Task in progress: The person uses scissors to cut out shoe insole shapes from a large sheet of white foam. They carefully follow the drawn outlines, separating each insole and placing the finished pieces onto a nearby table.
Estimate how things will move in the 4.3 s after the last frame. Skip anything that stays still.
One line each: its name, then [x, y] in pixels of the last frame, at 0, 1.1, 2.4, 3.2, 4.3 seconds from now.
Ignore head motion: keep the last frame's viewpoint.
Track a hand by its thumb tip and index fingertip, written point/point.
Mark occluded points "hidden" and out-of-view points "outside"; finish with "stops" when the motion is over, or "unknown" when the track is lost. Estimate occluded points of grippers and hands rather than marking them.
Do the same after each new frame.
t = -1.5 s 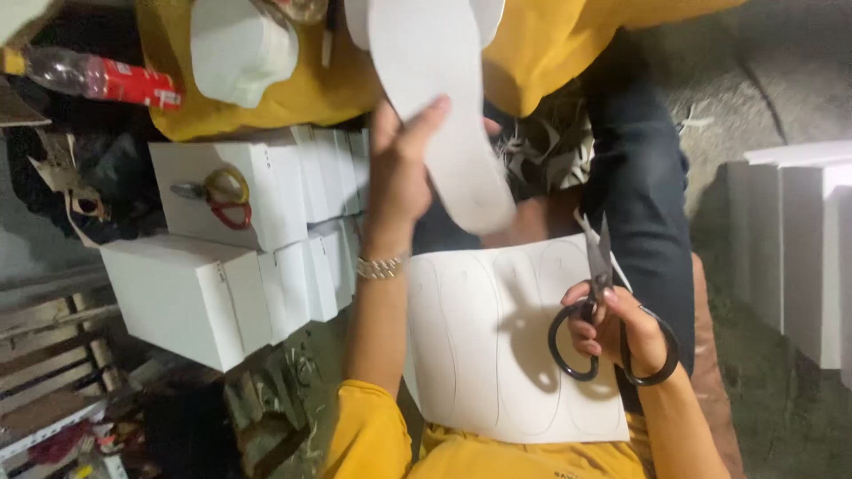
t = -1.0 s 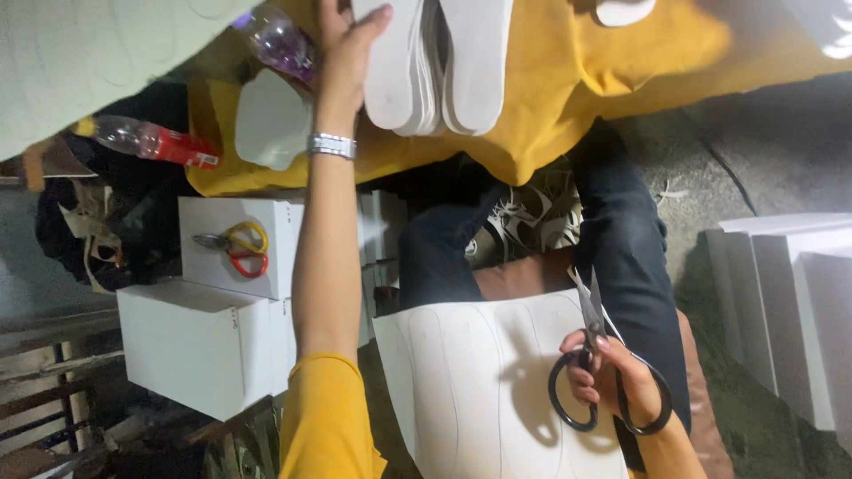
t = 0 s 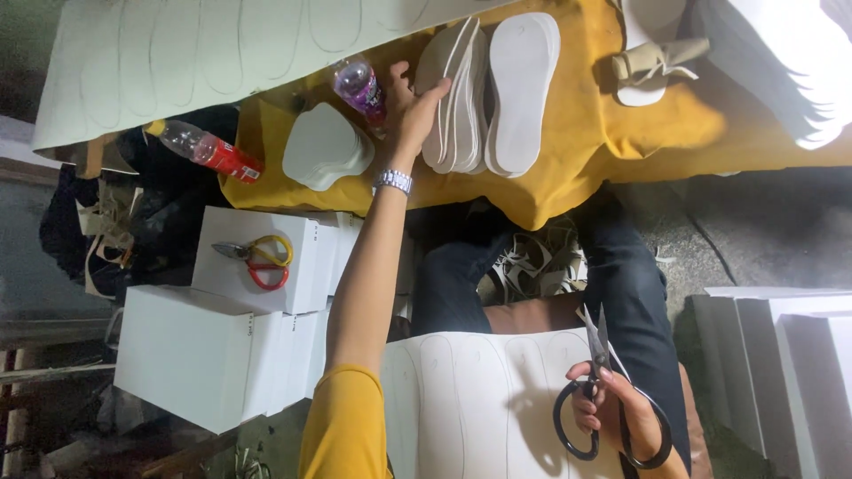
beige shoe upper with laces: [655, 63] [670, 57] [301, 123] stops
left hand: [446, 81]/[407, 62] [654, 66]/[667, 25] [488, 136]/[463, 113] [697, 57]/[648, 27] [668, 51]/[642, 3]

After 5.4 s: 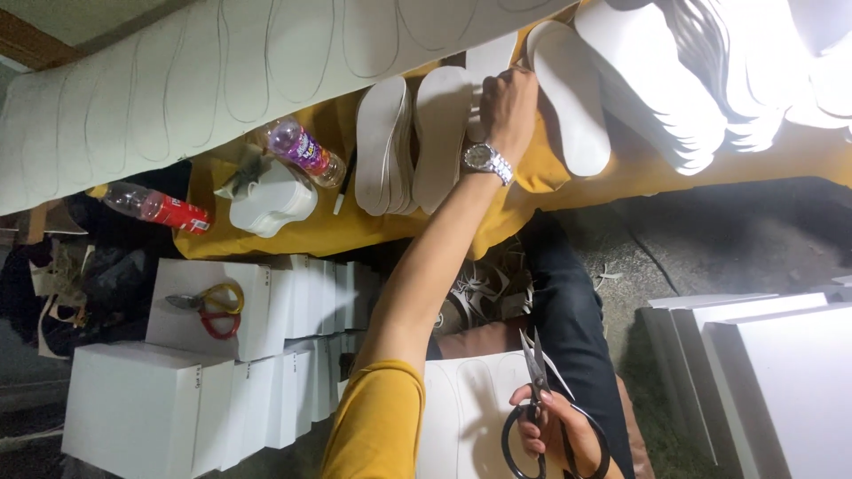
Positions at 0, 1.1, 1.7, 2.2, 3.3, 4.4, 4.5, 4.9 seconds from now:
black-handled scissors: [542, 397] [535, 432] outside outside outside outside outside outside
white foam sheet with insole outlines: [477, 419] [454, 459] [468, 396] [487, 392] [487, 391] [491, 396] stops
left hand: [531, 81]/[526, 92] outside outside/[504, 464] outside outside outside outside outside
right hand: [540, 392]/[513, 402] [551, 412]/[499, 414] outside outside outside outside outside outside

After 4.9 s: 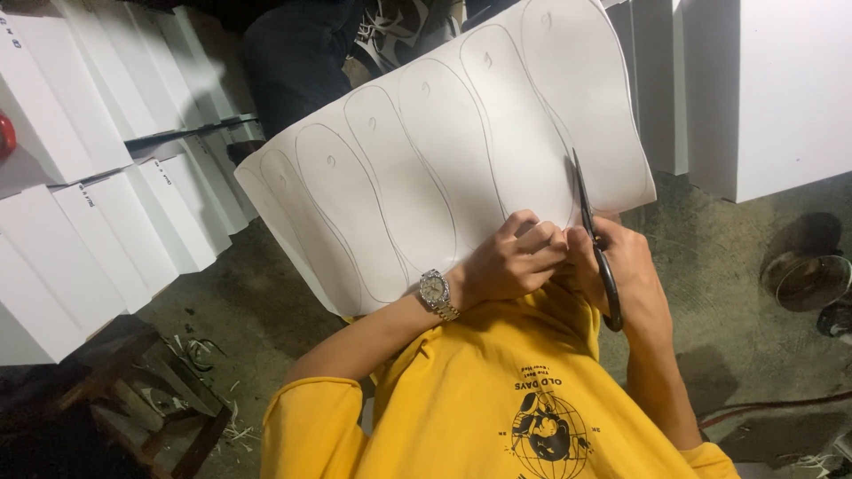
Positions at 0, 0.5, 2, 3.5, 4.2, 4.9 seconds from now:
black-handled scissors: [594, 239] [596, 239] [599, 216] [602, 206] [597, 204] [590, 196]
left hand: [569, 257]/[561, 252] [570, 251]/[559, 253] [561, 254]/[560, 258] [519, 81]/[486, 74] [519, 83]/[469, 74] [513, 83]/[479, 76]
right hand: [569, 227]/[583, 262] [567, 229]/[584, 264] [567, 213]/[603, 240] [563, 216]/[627, 226] [558, 205]/[618, 221] [555, 198]/[608, 215]

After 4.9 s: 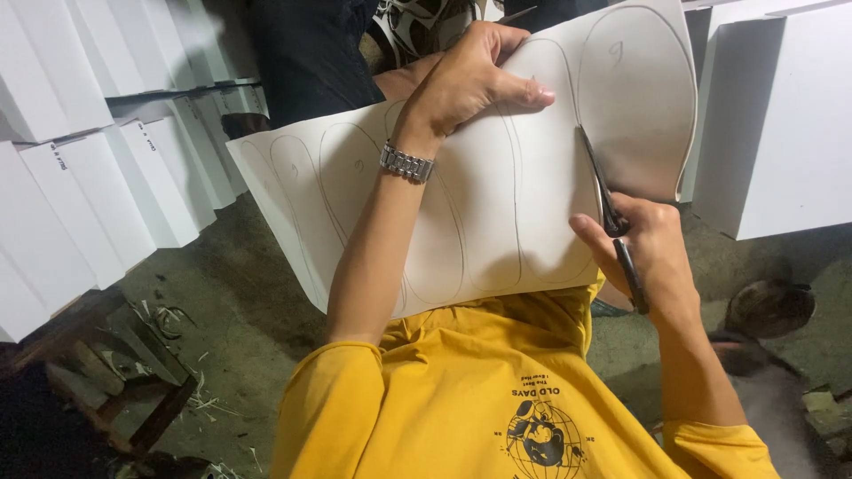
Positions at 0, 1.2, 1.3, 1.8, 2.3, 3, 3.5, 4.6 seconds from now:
black-handled scissors: [612, 220] [606, 208] [606, 207] [602, 199] [602, 192] [588, 177] [591, 146] [616, 161]
white foam sheet with insole outlines: [463, 173] [462, 172] [462, 172] [461, 173] [462, 174] [464, 199] [460, 204] [358, 221]
left hand: [559, 98]/[525, 85] [559, 100]/[542, 85] [559, 99]/[534, 85] [563, 102]/[554, 87] [561, 96]/[552, 83] [565, 103]/[555, 96] [556, 82]/[554, 60] [700, 17]/[689, 12]
right hand: [576, 217]/[629, 241] [575, 204]/[616, 228] [573, 200]/[620, 227] [574, 192]/[605, 217] [562, 192]/[602, 210] [552, 165]/[587, 195] [551, 139]/[584, 165] [565, 162]/[609, 182]

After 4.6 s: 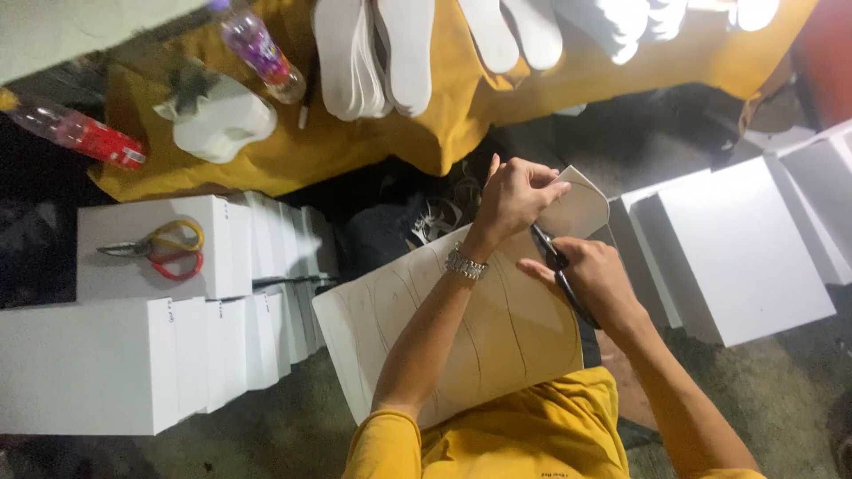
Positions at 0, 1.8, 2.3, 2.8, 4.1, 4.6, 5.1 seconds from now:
black-handled scissors: [556, 261] [498, 250] [496, 251] [501, 250] [522, 359] stops
white foam piece with one insole outline: [575, 210] [458, 279] [456, 280] [458, 276] [436, 318] [420, 324] [429, 326]
right hand: [526, 265]/[559, 275] [482, 245]/[491, 262] [478, 248]/[490, 267] [485, 249]/[495, 267] [482, 388]/[525, 365] [478, 385]/[533, 367] [480, 384]/[533, 360]

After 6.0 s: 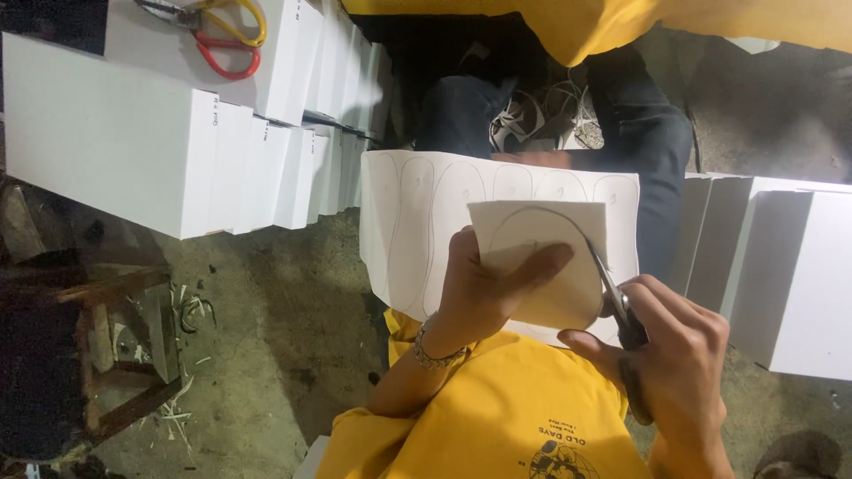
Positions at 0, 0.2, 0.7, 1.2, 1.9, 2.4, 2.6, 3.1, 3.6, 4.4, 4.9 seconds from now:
black-handled scissors: [623, 322] [626, 324] [629, 323] [631, 327] [625, 313] [623, 314] [627, 316] [627, 310] [627, 304] [611, 316] [609, 315]
white foam piece with one insole outline: [543, 259] [555, 274] [557, 270] [560, 285] [554, 286] [545, 289] [540, 290] [531, 290] [518, 259] [480, 262] [473, 264]
left hand: [559, 256]/[548, 221] [573, 268]/[568, 246] [568, 270]/[566, 237] [571, 280]/[578, 264] [569, 283]/[575, 269] [568, 295]/[578, 274] [565, 300]/[573, 278] [554, 298]/[536, 296] [563, 333]/[564, 293] [565, 284]/[556, 265] [560, 291]/[559, 280]
right hand: [562, 338]/[628, 332] [565, 352]/[634, 333] [565, 345]/[615, 324] [568, 345]/[621, 324] [567, 341]/[625, 324] [566, 349]/[642, 333] [574, 348]/[641, 328] [575, 343]/[652, 330] [561, 319]/[605, 296] [551, 330]/[582, 295] [548, 331]/[584, 300]

